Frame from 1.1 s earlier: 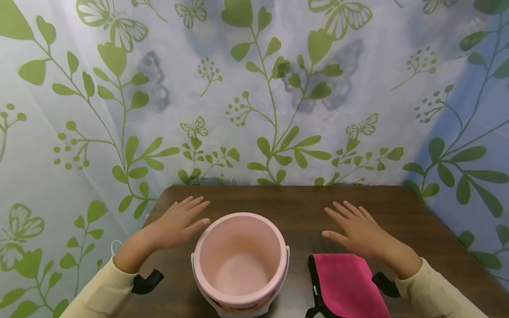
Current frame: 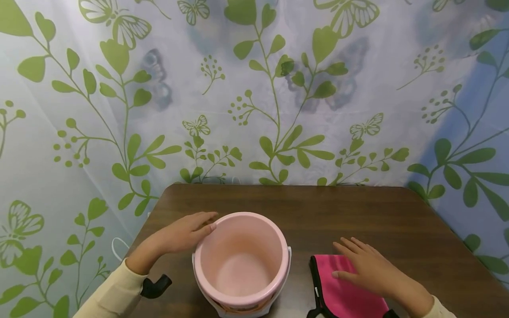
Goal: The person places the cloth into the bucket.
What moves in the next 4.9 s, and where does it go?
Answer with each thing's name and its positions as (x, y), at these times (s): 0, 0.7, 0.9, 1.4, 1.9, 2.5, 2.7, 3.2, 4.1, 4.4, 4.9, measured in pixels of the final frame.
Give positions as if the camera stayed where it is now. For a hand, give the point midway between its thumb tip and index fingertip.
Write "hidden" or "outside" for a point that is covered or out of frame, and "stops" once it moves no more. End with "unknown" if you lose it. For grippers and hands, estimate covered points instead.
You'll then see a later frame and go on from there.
pink cloth with black trim: (344, 288) (344, 288) (344, 288) (338, 286) (336, 287) (336, 286) (335, 283) (334, 266) (327, 241) (323, 234) (315, 222)
right hand: (337, 261) (336, 280) (335, 282) (335, 284) (335, 286) (333, 285) (335, 281) (336, 257) (329, 233) (328, 229) (322, 216)

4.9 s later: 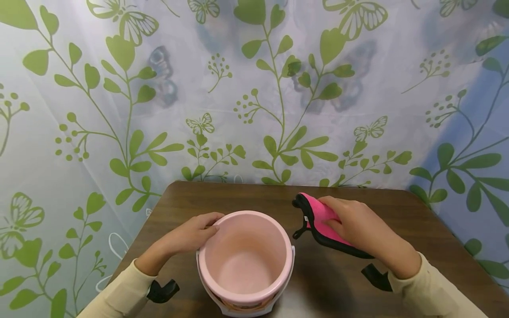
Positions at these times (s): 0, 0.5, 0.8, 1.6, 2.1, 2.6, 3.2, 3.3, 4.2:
pink cloth with black trim: (324, 223) (316, 213) (307, 212) (274, 217) (256, 227) (247, 234) (243, 245) (243, 245) (247, 264)
right hand: (328, 217) (316, 205) (306, 203) (273, 215) (259, 225) (251, 235) (244, 248) (243, 250) (240, 264)

